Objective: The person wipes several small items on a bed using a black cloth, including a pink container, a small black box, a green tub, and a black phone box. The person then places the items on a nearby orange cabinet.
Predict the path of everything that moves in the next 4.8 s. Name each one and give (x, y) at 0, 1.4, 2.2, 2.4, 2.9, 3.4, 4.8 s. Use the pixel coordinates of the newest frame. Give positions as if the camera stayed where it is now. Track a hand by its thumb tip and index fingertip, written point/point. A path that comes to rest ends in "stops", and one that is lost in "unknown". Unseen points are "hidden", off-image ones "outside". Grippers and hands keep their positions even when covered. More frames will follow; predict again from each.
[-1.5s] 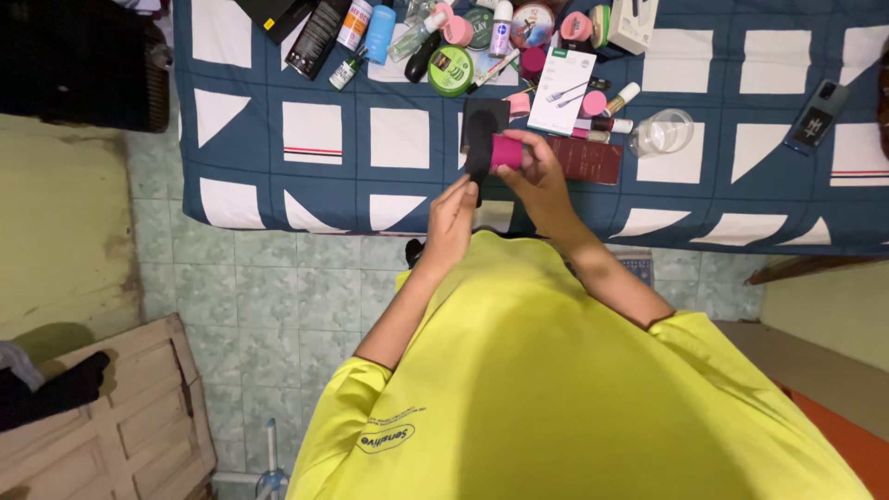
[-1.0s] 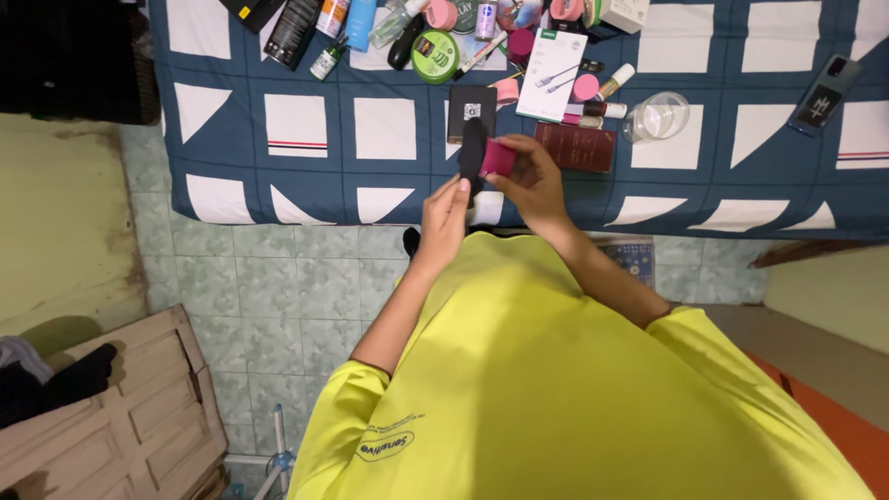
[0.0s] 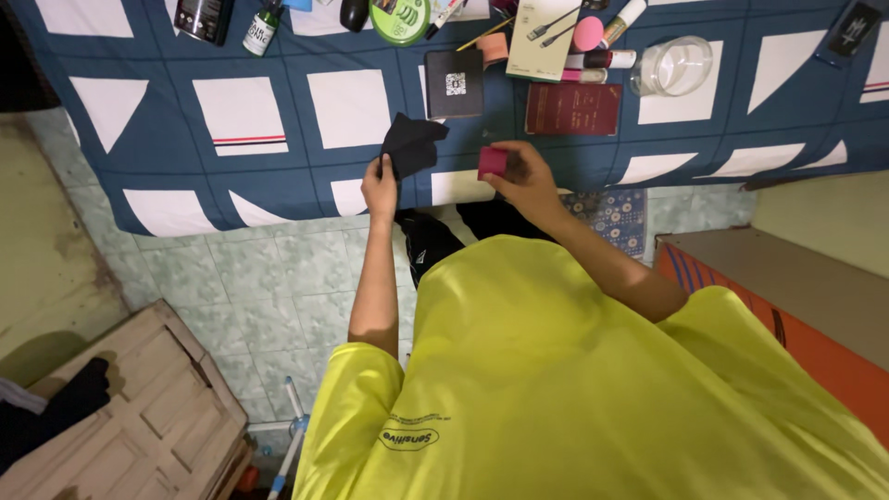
magenta cosmetic jar: (495, 162) (392, 331) outside outside outside outside outside
left hand: (385, 153)/(385, 155) (409, 332)/(368, 330) outside outside outside outside outside
right hand: (486, 178)/(493, 146) (409, 348)/(381, 320) outside outside outside outside outside

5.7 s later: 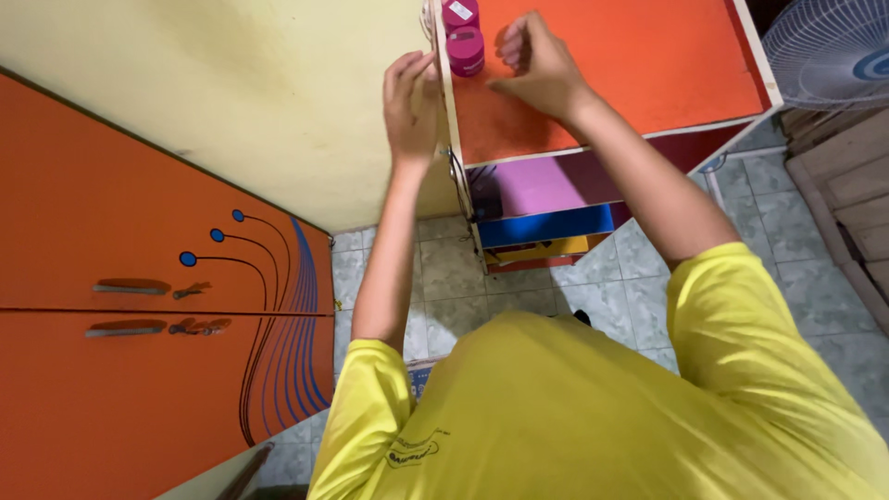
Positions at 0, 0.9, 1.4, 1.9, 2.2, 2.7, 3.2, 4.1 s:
left hand: (434, 76)/(432, 55) (718, 355)/(727, 352) outside outside outside outside outside outside
right hand: (492, 85)/(509, 41) (837, 396)/(831, 391) outside outside outside outside outside outside

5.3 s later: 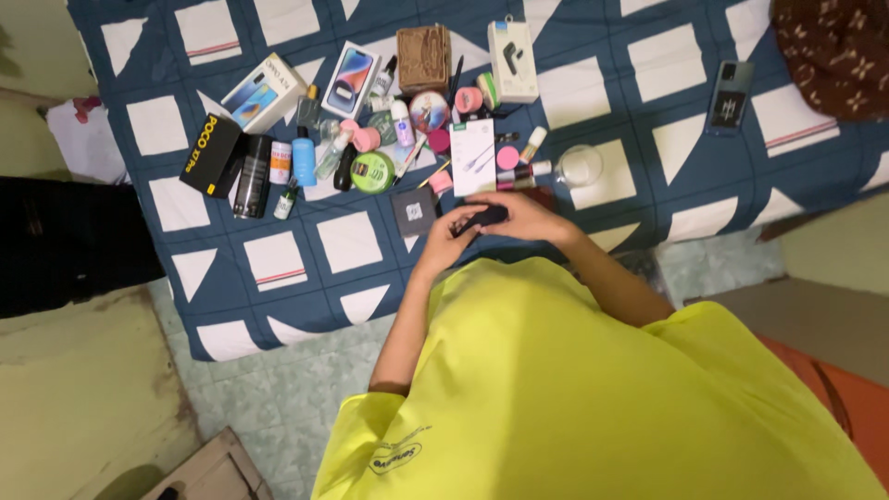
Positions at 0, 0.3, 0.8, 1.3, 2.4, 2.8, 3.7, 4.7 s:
black cloth: (481, 218) (493, 172) (510, 154) (516, 155) (511, 218) (541, 235) (578, 222) (583, 237)
second magenta cosmetic jar: (439, 140) (439, 140) (439, 140) (436, 143) (489, 231) (524, 250) (562, 237) (553, 244)
left hand: (480, 229)/(485, 209) (461, 179)/(454, 160) (446, 159)/(422, 132) (449, 151)/(428, 137) (509, 231)/(494, 206) (546, 243)/(535, 218) (579, 246)/(564, 219) (577, 235)/(564, 214)
right hand: (483, 231)/(469, 200) (491, 184)/(496, 178) (509, 151)/(504, 158) (513, 146)/(512, 162) (523, 255)/(509, 226) (556, 272)/(539, 249) (588, 247)/(577, 226) (601, 238)/(583, 210)

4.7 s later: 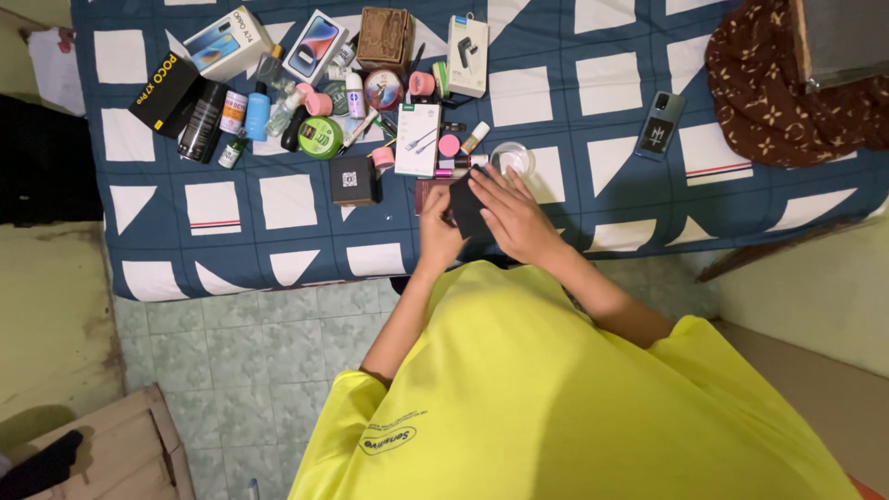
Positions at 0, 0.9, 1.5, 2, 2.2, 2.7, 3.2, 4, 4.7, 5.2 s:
black cloth: (468, 207) (464, 200) (463, 202) (456, 201) (466, 201) (461, 201) (470, 201) (482, 202) (480, 211) (489, 191)
second magenta cosmetic jar: (451, 217) (447, 214) (446, 218) (444, 221) (445, 221) (446, 222) (454, 222) hidden hidden (476, 215)
right hand: (485, 211)/(470, 181) (479, 230)/(468, 202) (481, 232)/(468, 206) (468, 237)/(456, 213) (483, 226)/(471, 202) (477, 233)/(463, 213) (480, 232)/(468, 212) (489, 226)/(492, 195) (486, 233)/(490, 198) (501, 215)/(496, 195)

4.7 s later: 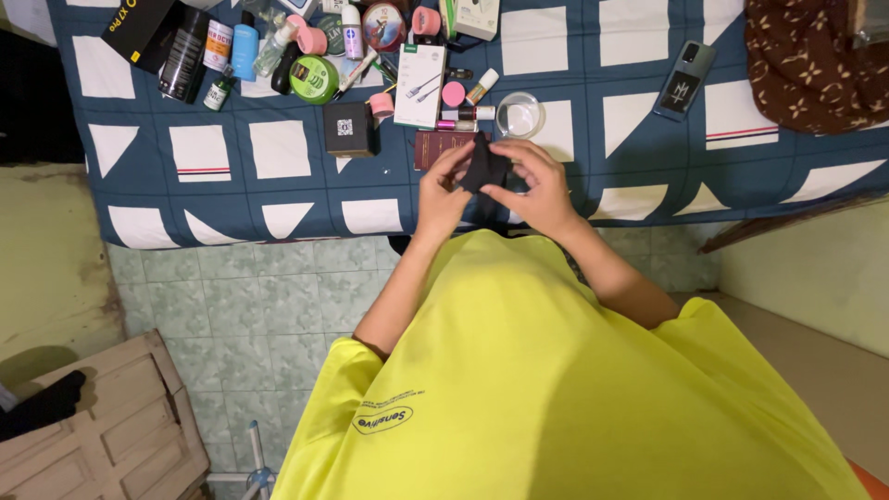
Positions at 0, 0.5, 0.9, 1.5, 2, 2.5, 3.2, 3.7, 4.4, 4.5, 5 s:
black cloth: (483, 164) (494, 143) (502, 154) (498, 136) (484, 156) (474, 160) (486, 161) (498, 163) (416, 201) (405, 211) (364, 221)
second magenta cosmetic jar: hidden (478, 168) (487, 148) (480, 152) (483, 129) (469, 131) (472, 158) (485, 175) (410, 219) (400, 225) (352, 253)
left hand: (481, 178)/(475, 142) (493, 170)/(485, 146) (484, 160)/(489, 141) (486, 163)/(482, 138) (461, 152)/(477, 140) (447, 150)/(468, 141) (497, 186)/(467, 124) (508, 189)/(477, 149) (434, 222)/(407, 186) (418, 232)/(396, 197) (362, 274)/(327, 246)
right hand: (488, 188)/(494, 149) (505, 169)/(501, 148) (497, 176)/(503, 141) (502, 163)/(504, 132) (498, 186)/(483, 159) (495, 191)/(480, 161) (508, 182)/(494, 156) (513, 175)/(503, 155) (434, 231)/(414, 209) (423, 235)/(403, 212) (368, 240)/(360, 235)

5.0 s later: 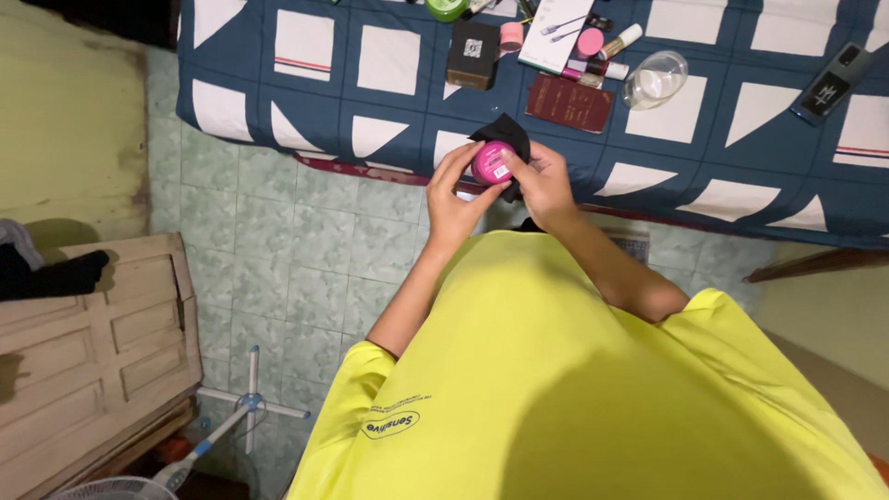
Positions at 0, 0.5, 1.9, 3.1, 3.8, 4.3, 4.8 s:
black cloth: (506, 135) (448, 190) (479, 122) (504, 101) (504, 101) hidden hidden
second magenta cosmetic jar: (493, 162) (435, 210) (419, 168) (408, 179) (359, 324) (363, 447) outside
left hand: (503, 185)/(483, 144) (453, 223)/(430, 186) (439, 172)/(412, 154) (426, 200)/(383, 170) (387, 339)/(348, 347) (390, 456)/(357, 477) outside
right hand: (507, 155)/(497, 149) (454, 220)/(444, 192) (475, 116)/(474, 121) (422, 194)/(394, 167) (376, 331)/(345, 316) (380, 446)/(346, 447) outside

